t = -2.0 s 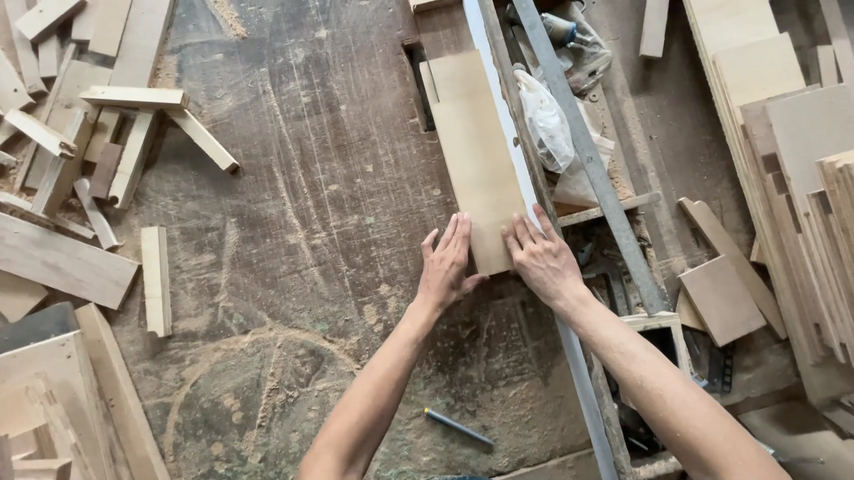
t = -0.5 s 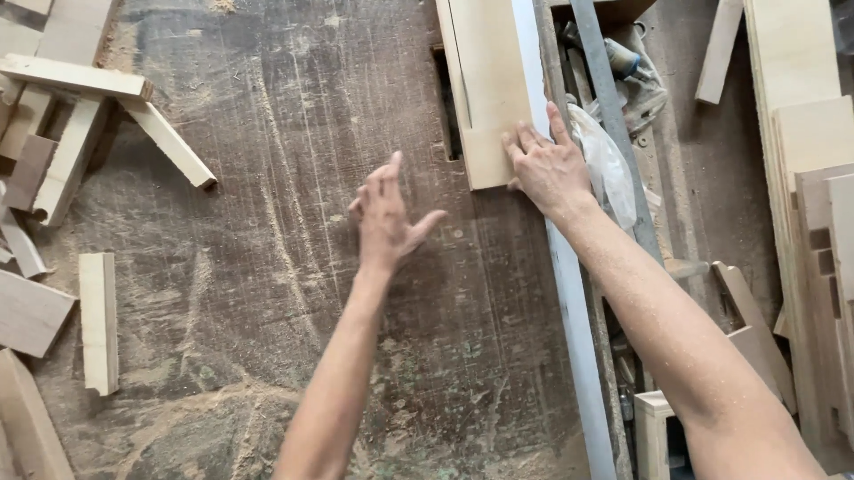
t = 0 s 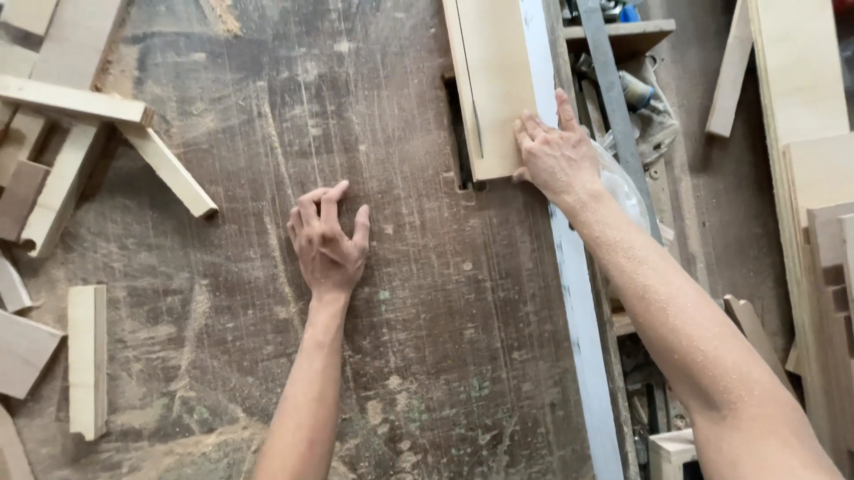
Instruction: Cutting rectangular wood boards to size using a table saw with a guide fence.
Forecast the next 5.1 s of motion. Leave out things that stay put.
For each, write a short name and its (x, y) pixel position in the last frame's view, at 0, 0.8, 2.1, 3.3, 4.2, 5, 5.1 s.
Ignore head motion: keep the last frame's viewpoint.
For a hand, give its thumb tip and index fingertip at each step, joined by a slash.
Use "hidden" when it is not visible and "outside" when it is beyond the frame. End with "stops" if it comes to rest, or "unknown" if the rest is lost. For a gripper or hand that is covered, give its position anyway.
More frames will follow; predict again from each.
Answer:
long pale rectangular board: (498, 73) outside hidden hidden hidden hidden hidden
long thin wood strip: (462, 80) (63, 27) stops
squarish plywood board with rounded corner: hidden hidden hidden outside outside (477, 466) (474, 460)
right hand: (515, 183)/(518, 118) (500, 11)/(522, 5) unknown

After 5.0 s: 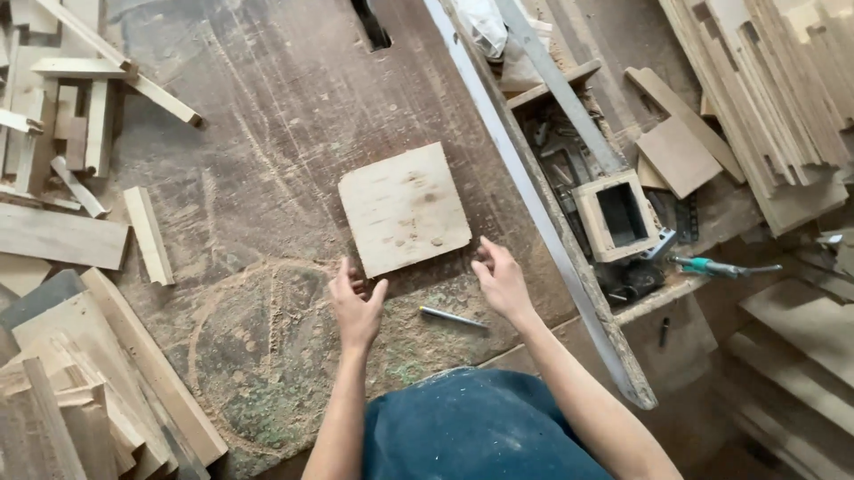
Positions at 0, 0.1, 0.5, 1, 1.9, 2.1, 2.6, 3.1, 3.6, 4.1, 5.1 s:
squarish plywood board with rounded corner: (404, 209) (404, 210) (443, 188) (449, 173) (416, 94) (408, 93) (386, 53) (367, 21) outside outside (420, 122)
left hand: (388, 283)/(349, 260) (393, 282)/(358, 259) (431, 273)/(408, 240) (439, 247)/(413, 223) (405, 173)/(382, 154) (403, 170)/(380, 151) (384, 129)/(361, 113) (368, 98)/(346, 80) (350, 63)/(329, 46) (336, 38)/(312, 5) (437, 186)/(416, 157)
right hand: (475, 263)/(481, 240) (465, 251)/(471, 231) (498, 248)/(513, 222) (494, 276)/(499, 252) (472, 176)/(466, 149) (467, 151)/(448, 113) (443, 100)/(435, 71) (426, 67)/(419, 37) (411, 32)/(401, 2) (402, 10)/outside outside

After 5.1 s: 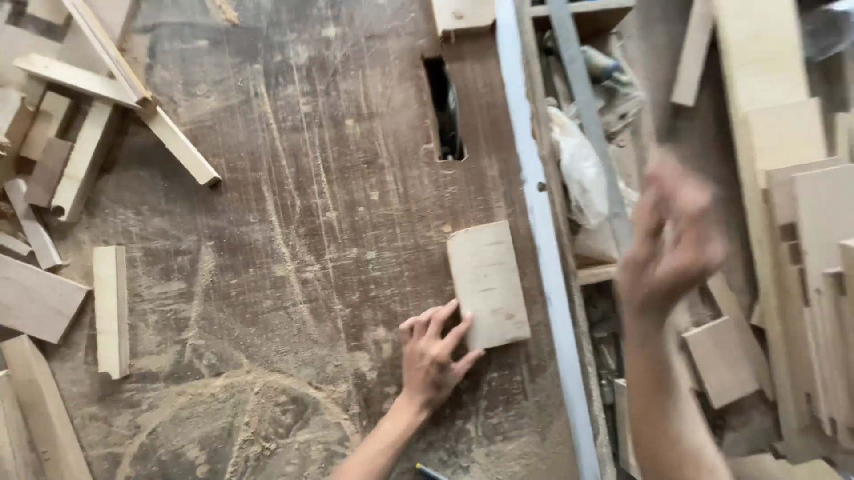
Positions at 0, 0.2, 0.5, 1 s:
squarish plywood board with rounded corner: (487, 285) (513, 280) (515, 277) (501, 194)
left hand: (481, 352)/(468, 315) (514, 346)/(499, 314) (520, 346)/(500, 308) (499, 263)/(482, 226)
right hand: (662, 186)/(659, 171) (551, 344)/(547, 330) (536, 331)/(530, 307) (518, 241)/(511, 222)

